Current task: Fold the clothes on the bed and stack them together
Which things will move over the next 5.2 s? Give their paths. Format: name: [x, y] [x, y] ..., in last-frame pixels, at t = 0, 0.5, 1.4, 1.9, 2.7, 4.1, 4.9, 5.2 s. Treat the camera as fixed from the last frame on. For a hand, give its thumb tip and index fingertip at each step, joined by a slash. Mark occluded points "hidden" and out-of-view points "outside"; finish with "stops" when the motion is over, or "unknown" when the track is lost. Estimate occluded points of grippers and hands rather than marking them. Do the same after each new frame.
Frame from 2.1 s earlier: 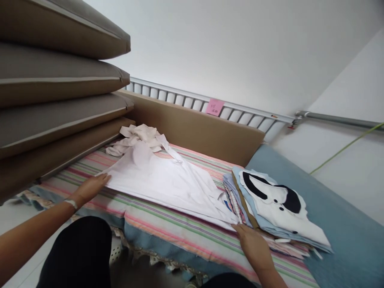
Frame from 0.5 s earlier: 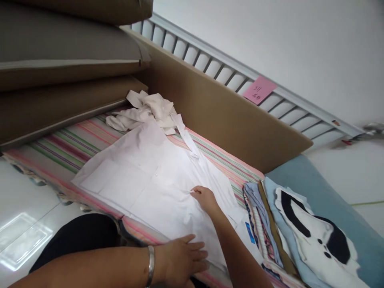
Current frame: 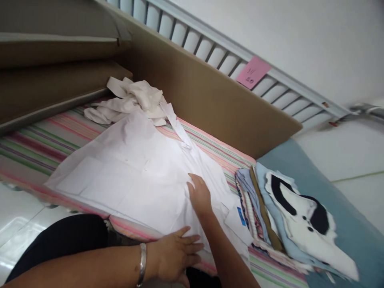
white button-up shirt: [153, 184] [148, 178] [165, 182] [165, 182] [149, 178] [149, 178] [145, 178] [143, 180]
right hand: [186, 188]/[184, 179] [206, 236]/[205, 218] unknown

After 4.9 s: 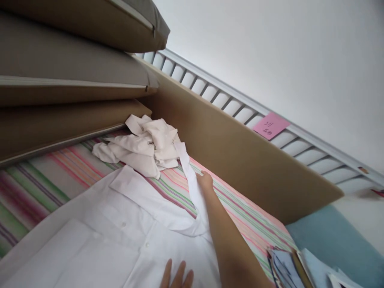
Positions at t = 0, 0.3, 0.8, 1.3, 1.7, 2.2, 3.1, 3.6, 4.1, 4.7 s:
white button-up shirt: [141, 240] [137, 243] [140, 249] [145, 257] [146, 257] [149, 265] [139, 258] [155, 258] [146, 251] [131, 256]
right hand: [196, 172]/[200, 171] [192, 173]/[194, 174] outside [271, 283]/[259, 259] [265, 270]/[260, 263] unknown

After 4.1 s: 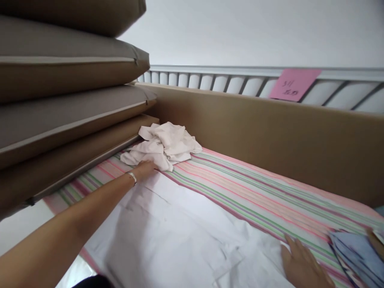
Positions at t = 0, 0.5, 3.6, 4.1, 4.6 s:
white button-up shirt: [177, 236] [168, 238] [184, 243] [190, 242] [191, 245]
left hand: [156, 171]/[158, 170] [158, 167]/[154, 168] [168, 201]/[170, 201] [175, 201]/[175, 194] [162, 187]/[160, 174]

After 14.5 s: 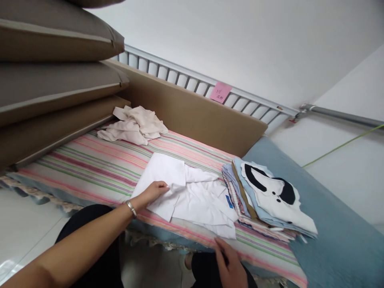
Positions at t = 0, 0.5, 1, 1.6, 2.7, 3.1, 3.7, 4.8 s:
white button-up shirt: [186, 194] [185, 193] [181, 191] [179, 190] [182, 195] [170, 183] [164, 186] [165, 188]
left hand: [169, 189]/[167, 194] [168, 186]/[167, 190] [171, 202]/[170, 207] [161, 195]/[164, 184] [185, 200]/[187, 187] [188, 221]/[187, 203] unknown
right hand: [216, 248]/[214, 240] [175, 195]/[176, 196] [183, 190]/[181, 189] [187, 205]/[187, 195] [230, 207]/[226, 212] [187, 171]/[186, 170] [153, 183]/[152, 178] [188, 177]/[188, 178]

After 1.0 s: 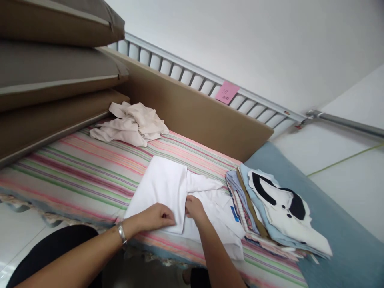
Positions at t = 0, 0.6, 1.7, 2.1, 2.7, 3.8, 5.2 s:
white button-up shirt: [185, 204] [183, 203] [184, 205] [174, 198] [166, 198] [166, 199] [190, 217]
left hand: [175, 220]/[173, 226] [161, 207]/[165, 194] [188, 214]/[190, 198] [192, 241]/[191, 218] unknown
right hand: [187, 202]/[184, 200] [192, 222]/[191, 209] [238, 223]/[232, 226] [194, 184]/[192, 182] [153, 195]/[152, 188] [192, 186]/[192, 187] [224, 222]/[221, 217]

